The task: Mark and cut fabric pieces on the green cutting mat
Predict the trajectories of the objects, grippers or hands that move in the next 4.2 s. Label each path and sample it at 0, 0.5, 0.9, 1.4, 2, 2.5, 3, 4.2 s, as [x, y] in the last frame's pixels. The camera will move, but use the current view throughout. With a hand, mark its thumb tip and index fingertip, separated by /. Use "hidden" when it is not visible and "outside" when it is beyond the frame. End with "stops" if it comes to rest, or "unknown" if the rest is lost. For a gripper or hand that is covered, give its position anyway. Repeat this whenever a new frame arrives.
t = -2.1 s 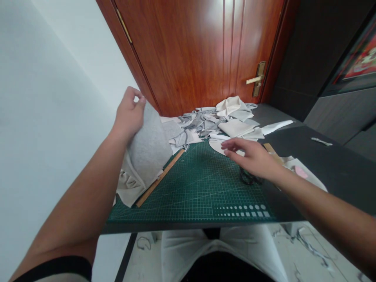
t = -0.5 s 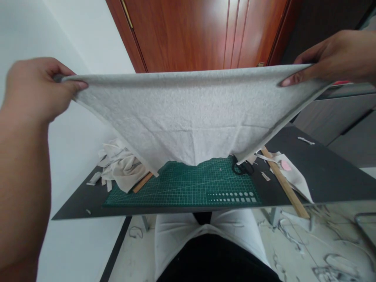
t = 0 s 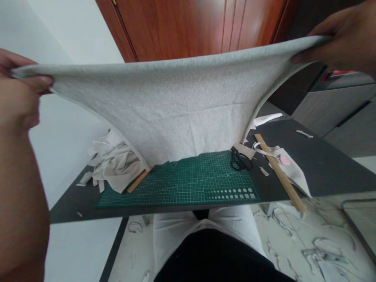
large grey fabric piece with white reverse side: [198, 144] [202, 173] [199, 179] [194, 178] [193, 176] [202, 179] [177, 182] [186, 184]
wooden ruler: [139, 180] [139, 180] [139, 180] [151, 145] [164, 104] [129, 188] [108, 176] [172, 160]

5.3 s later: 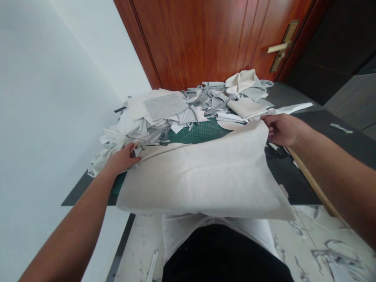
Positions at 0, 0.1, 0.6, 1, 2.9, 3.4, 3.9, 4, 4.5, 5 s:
large grey fabric piece with white reverse side: [200, 176] [199, 180] [200, 183] [208, 183] [185, 161] [191, 162] [191, 162] [191, 162] [191, 162] [183, 157]
wooden ruler: hidden hidden [90, 193] [140, 164] [112, 167] [168, 188] [182, 181] [193, 176] [207, 174] [204, 171]
left hand: [140, 157]/[136, 148] [141, 157]/[138, 150] [148, 158]/[146, 153] [185, 160]/[186, 152] [154, 147]/[150, 153] [191, 147]/[193, 149] [201, 138]/[197, 142] [209, 132]/[206, 137] [217, 137]/[219, 132] [205, 139]/[211, 132]
right hand: [263, 118]/[258, 125] [258, 123]/[254, 131] [236, 169]/[235, 157] [254, 151]/[244, 150] [260, 206]/[262, 211] [225, 181]/[221, 162] [225, 167]/[224, 153] [217, 160]/[216, 147] [231, 147]/[231, 141] [221, 133]/[225, 125]

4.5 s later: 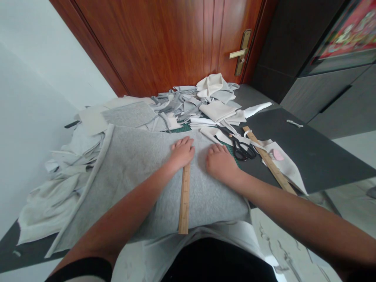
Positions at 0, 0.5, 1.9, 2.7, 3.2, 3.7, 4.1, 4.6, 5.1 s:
wooden ruler: [186, 188] [182, 185] [183, 184] [190, 184] [189, 184] [190, 174] [191, 175] [192, 178] [193, 178]
left hand: [191, 146]/[194, 140] [180, 149]/[185, 141] [189, 150]/[189, 140] [194, 147]/[195, 138] [196, 145]/[198, 136] [195, 139]/[197, 131] [194, 139]/[197, 133] stops
right hand: [206, 155]/[206, 148] [196, 141]/[199, 132] [195, 139]/[196, 128] [195, 161]/[198, 145] [194, 168]/[199, 149] [209, 148]/[208, 141] [207, 127]/[210, 127] [203, 127]/[201, 123] [198, 127]/[200, 124]

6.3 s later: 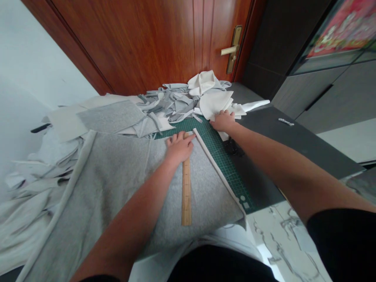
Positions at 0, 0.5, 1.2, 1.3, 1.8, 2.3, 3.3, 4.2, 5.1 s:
large grey fabric piece with white reverse side: [141, 188] [141, 188] [141, 188] [141, 188] [132, 193] [135, 195] stops
wooden ruler: [186, 182] [186, 180] [186, 177] [186, 178] [186, 178] [186, 177] [187, 178] [199, 176] [199, 178]
pink tailor's chalk: [275, 154] [275, 154] [275, 154] [275, 154] [275, 154] [258, 149] [217, 138] [193, 128] [191, 133]
black scissors: [231, 145] [231, 145] [234, 135] [234, 139] [231, 140] stops
left hand: [190, 142]/[195, 135] [190, 142]/[193, 135] [190, 142]/[193, 135] [190, 142]/[193, 135] [190, 141]/[193, 135] [190, 141]/[193, 135] [190, 141]/[194, 134] [193, 152]/[190, 134] [193, 153]/[189, 136]
right hand: [209, 121]/[215, 118] [208, 159]/[206, 149] [227, 150]/[231, 138] [227, 159]/[229, 147] [199, 191]/[190, 179] [255, 164]/[261, 152] [214, 137]/[216, 140] [192, 129]/[191, 127] [190, 133]/[190, 131]

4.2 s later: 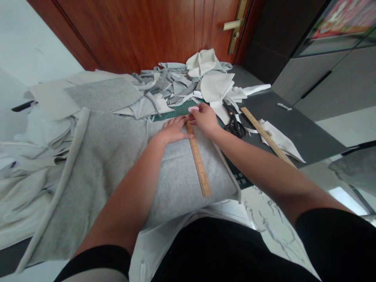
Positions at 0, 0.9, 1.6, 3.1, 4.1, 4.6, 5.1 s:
pink tailor's chalk: [193, 109] [190, 115] [189, 116] [188, 118] [188, 118] [189, 121] [193, 129]
left hand: [192, 135]/[189, 118] [192, 136]/[187, 119] [192, 136]/[186, 119] [194, 139]/[187, 118] [195, 144]/[190, 119] stops
right hand: [192, 111]/[190, 110] [189, 116]/[189, 114] [189, 116]/[187, 115] [189, 123]/[186, 117] [189, 120]/[186, 116] [190, 123]/[186, 121] [194, 133]/[191, 131]

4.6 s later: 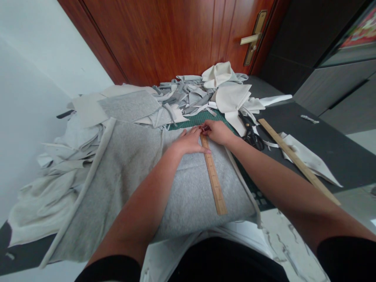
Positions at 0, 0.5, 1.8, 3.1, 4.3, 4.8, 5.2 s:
pink tailor's chalk: [204, 130] [208, 139] [212, 148] [207, 134] [203, 124] [209, 139] [213, 152]
right hand: [205, 132]/[201, 130] [209, 142]/[206, 140] [213, 152]/[212, 152] [208, 137]/[205, 135] [204, 127]/[201, 124] [210, 141]/[206, 140] [214, 156]/[211, 155]

